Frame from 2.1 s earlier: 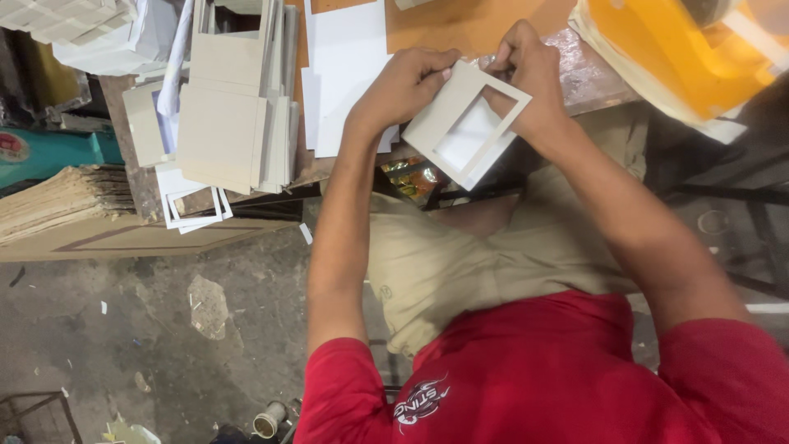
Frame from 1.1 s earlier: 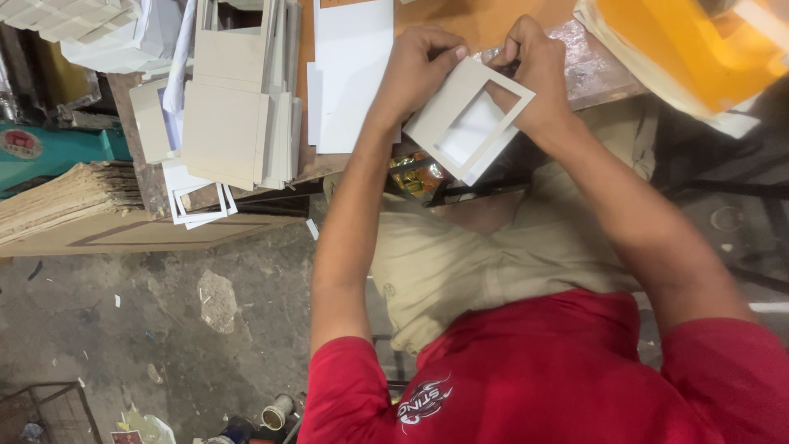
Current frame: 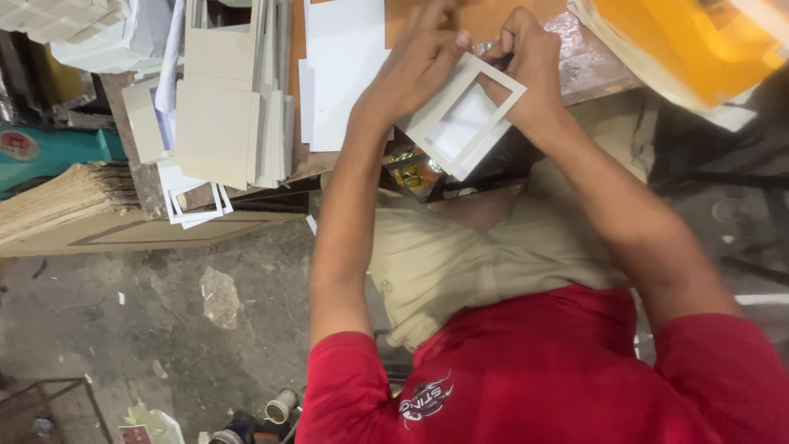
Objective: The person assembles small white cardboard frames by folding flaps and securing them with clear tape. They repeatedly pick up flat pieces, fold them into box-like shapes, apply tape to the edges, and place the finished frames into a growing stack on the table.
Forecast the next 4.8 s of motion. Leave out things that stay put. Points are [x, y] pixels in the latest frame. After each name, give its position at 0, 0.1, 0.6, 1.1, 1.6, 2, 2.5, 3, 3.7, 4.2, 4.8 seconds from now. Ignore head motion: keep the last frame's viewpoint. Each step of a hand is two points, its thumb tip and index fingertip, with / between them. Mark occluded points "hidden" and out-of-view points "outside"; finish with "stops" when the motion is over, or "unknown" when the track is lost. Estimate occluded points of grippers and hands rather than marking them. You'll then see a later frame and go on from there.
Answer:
grey cardboard box frame with window: [461, 115] [462, 105] [462, 106] [461, 112] [464, 110] [463, 111] [462, 99] [457, 90] [456, 85] [459, 85] [466, 84]
short strip of tape: hidden hidden hidden hidden hidden outside [684, 92] [552, 125] [528, 116] [508, 113] [505, 122]
left hand: [464, 42]/[461, 49] [463, 43]/[464, 38] [470, 88]/[468, 39] [470, 75]/[474, 43] [468, 72]/[473, 40] [464, 74]/[469, 43] [472, 66]/[467, 24] [492, 137]/[489, 127] [493, 125]/[491, 113] [488, 133]/[491, 113] [465, 148]/[459, 138]
right hand: [477, 51]/[514, 47] [479, 49]/[515, 47] [558, 78]/[569, 73] outside outside outside outside [550, 128]/[569, 83] [538, 117]/[520, 103] [520, 110]/[524, 102] [525, 108]/[536, 96]

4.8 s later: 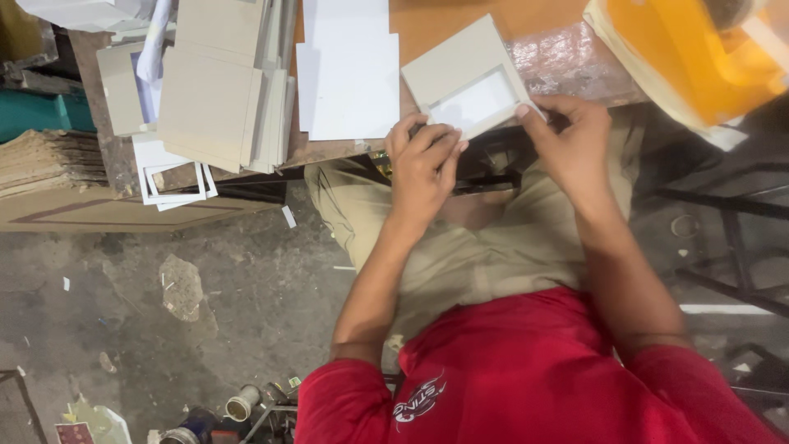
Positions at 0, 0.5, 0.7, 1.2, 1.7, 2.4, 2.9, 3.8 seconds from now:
grey cardboard box frame with window: [467, 80] [467, 79] [467, 81] [471, 75] [465, 74] [477, 77] [471, 71] [484, 72]
left hand: [463, 145]/[458, 134] [469, 144]/[464, 132] [470, 146]/[465, 133] [478, 142]/[488, 123] [484, 123]/[483, 118] [487, 140]/[480, 122] [481, 137]/[480, 118] [485, 143]/[469, 39]
right hand: [524, 109]/[534, 97] [499, 120]/[530, 82] [498, 118]/[533, 81] [501, 116]/[537, 86] [506, 122]/[531, 89] [513, 126]/[528, 109] [505, 121]/[537, 100] [509, 127]/[544, 109]

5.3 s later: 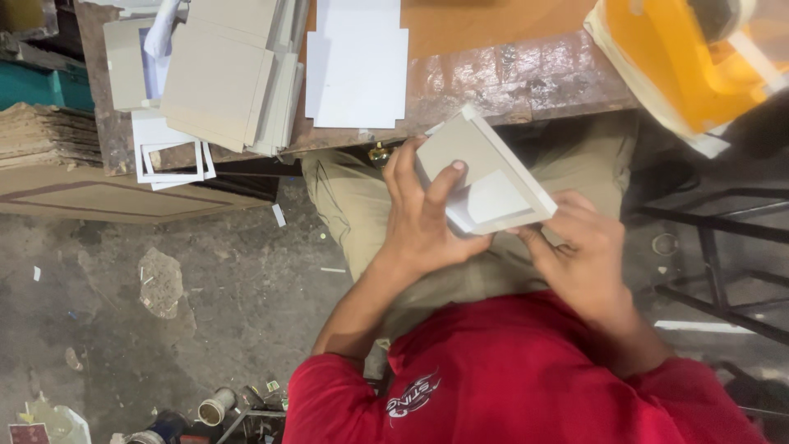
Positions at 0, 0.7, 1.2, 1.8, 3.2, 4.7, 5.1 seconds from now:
grey cardboard box frame with window: [482, 174] [444, 73] [439, 54] [436, 51] [445, 66] [447, 56] [441, 47]
short strip of tape: hidden hidden hidden [769, 77] [549, 103] [485, 80] [474, 83]
left hand: [488, 223]/[458, 162] [449, 147]/[425, 49] [444, 116]/[422, 29] [441, 112]/[424, 31] [501, 76]/[484, 80] [485, 94]/[476, 88] [477, 92]/[445, 43]
right hand: [515, 223]/[515, 203] [762, 75]/[765, 64] [770, 74]/[755, 75] [773, 110]/[761, 119] [558, 109]/[573, 72] [488, 67]/[522, 41] [487, 69]/[515, 42]

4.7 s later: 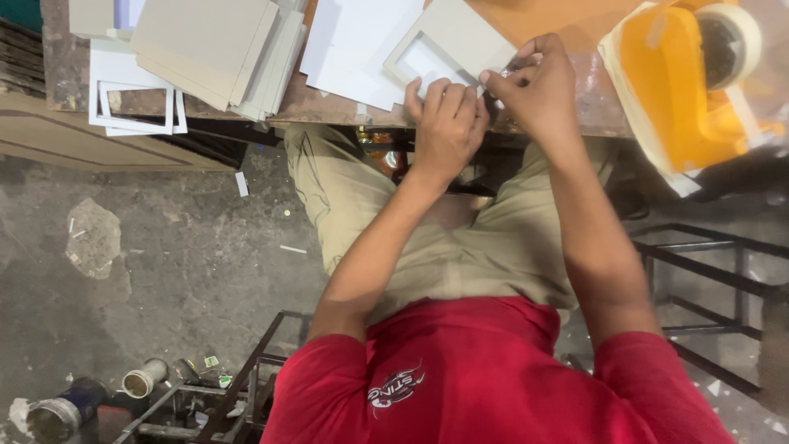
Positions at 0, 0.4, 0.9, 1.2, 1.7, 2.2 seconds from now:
grey cardboard box frame with window: [449, 54] [445, 43] [449, 46] [450, 45] [452, 45] [472, 57]
short strip of tape: [481, 88] [470, 88] [471, 87] [472, 85] [475, 86] [484, 106]
left hand: [481, 102]/[474, 94] [473, 97]/[452, 40] [474, 94]/outside [472, 99]/[448, 9] [471, 98]/[441, 3] [478, 128]/[451, 25]
right hand: [486, 75]/[523, 56] [486, 77]/[517, 56] [484, 80]/[513, 60] [484, 77]/[514, 58] [487, 82]/[515, 67] [496, 114]/[496, 104]

